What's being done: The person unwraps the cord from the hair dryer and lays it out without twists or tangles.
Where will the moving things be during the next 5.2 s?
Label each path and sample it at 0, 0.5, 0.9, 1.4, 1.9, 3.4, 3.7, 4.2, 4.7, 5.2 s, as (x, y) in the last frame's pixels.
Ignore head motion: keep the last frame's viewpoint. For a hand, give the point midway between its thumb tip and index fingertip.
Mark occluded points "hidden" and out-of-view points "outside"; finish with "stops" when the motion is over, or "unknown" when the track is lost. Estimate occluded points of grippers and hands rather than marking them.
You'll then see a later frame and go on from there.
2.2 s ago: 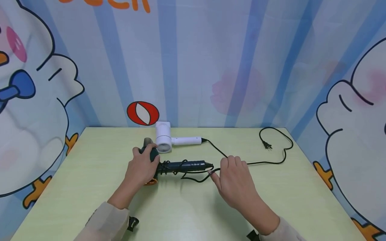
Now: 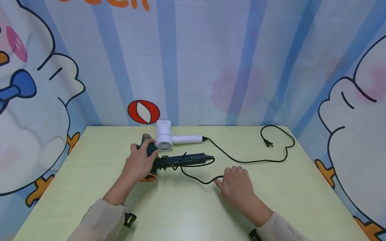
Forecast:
dark teal hair dryer: (163, 162) (165, 163) (164, 163) (163, 165) (164, 168) (164, 171) (164, 172) (161, 171) stops
black power cord of the teal hair dryer: (204, 183) (207, 175) (207, 174) (208, 170) (210, 172) (201, 161) (200, 161) (200, 158) (200, 159) (201, 163)
right hand: (220, 177) (224, 171) (224, 170) (224, 167) (224, 162) (225, 154) (225, 153) (224, 152) (222, 152) (222, 156)

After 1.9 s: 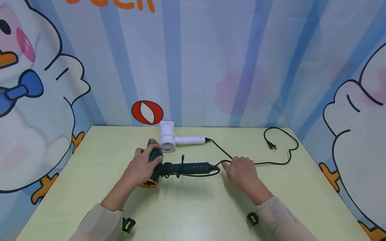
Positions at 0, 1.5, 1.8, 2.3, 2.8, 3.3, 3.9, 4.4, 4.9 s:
black power cord of the teal hair dryer: (212, 173) (204, 162) (203, 162) (203, 159) (203, 160) (204, 164) (199, 174) (196, 182) (195, 188)
right hand: (227, 164) (228, 156) (228, 154) (227, 154) (225, 153) (225, 157) (226, 164) (224, 172) (222, 179)

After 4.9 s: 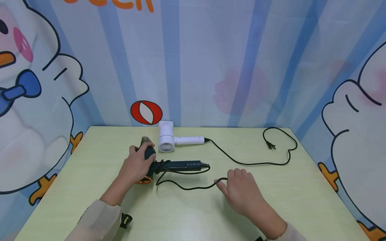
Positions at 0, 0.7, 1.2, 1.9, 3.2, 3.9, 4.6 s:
black power cord of the teal hair dryer: (194, 188) (195, 190) (197, 181) (197, 177) (200, 176) (208, 177) (217, 174)
right hand: (221, 180) (224, 180) (230, 170) (230, 166) (231, 157) (244, 169) (261, 175)

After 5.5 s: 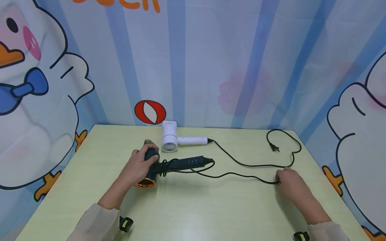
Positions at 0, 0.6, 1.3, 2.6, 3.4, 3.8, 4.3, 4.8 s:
black power cord of the teal hair dryer: (223, 175) (221, 177) (221, 177) (214, 179) (214, 173) stops
right hand: (272, 177) (251, 161) unknown

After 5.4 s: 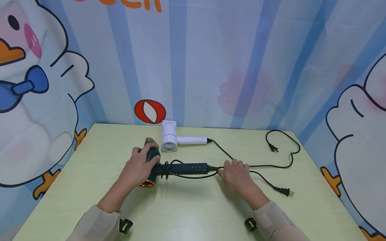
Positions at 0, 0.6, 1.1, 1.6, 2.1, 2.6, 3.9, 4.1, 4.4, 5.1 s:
dark teal hair dryer: (165, 169) (166, 173) (165, 173) (165, 173) (163, 170) (162, 169) (162, 165) (162, 165) (162, 164) (159, 162)
black power cord of the teal hair dryer: (213, 174) (213, 163) (213, 158) (213, 160) (217, 169) (216, 175) (213, 188) stops
left hand: (161, 149) (161, 152) (161, 152) (161, 152) (159, 150) (158, 149) (157, 146) (157, 145) (156, 145) (154, 143)
right hand: (221, 168) (222, 162) (223, 158) (223, 158) (224, 166) (226, 171) (224, 185) (225, 185) (224, 187) (225, 188)

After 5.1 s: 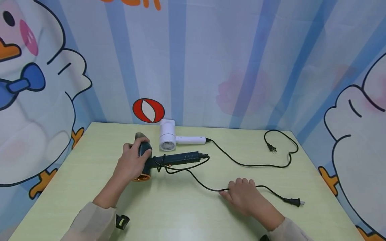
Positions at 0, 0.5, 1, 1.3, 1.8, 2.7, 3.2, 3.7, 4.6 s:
dark teal hair dryer: (158, 161) (159, 163) (160, 165) (160, 165) (161, 165) (163, 169) (163, 171) (162, 172) (158, 171)
black power cord of the teal hair dryer: (212, 190) (213, 184) (213, 174) (213, 173) (214, 171) (216, 161) (213, 151) (214, 149) (217, 151)
left hand: (152, 142) (153, 144) (155, 145) (155, 145) (155, 145) (159, 148) (158, 150) (157, 151) (155, 151)
right hand: (224, 188) (226, 183) (225, 174) (225, 171) (224, 168) (228, 160) (230, 151) (230, 149) (235, 151)

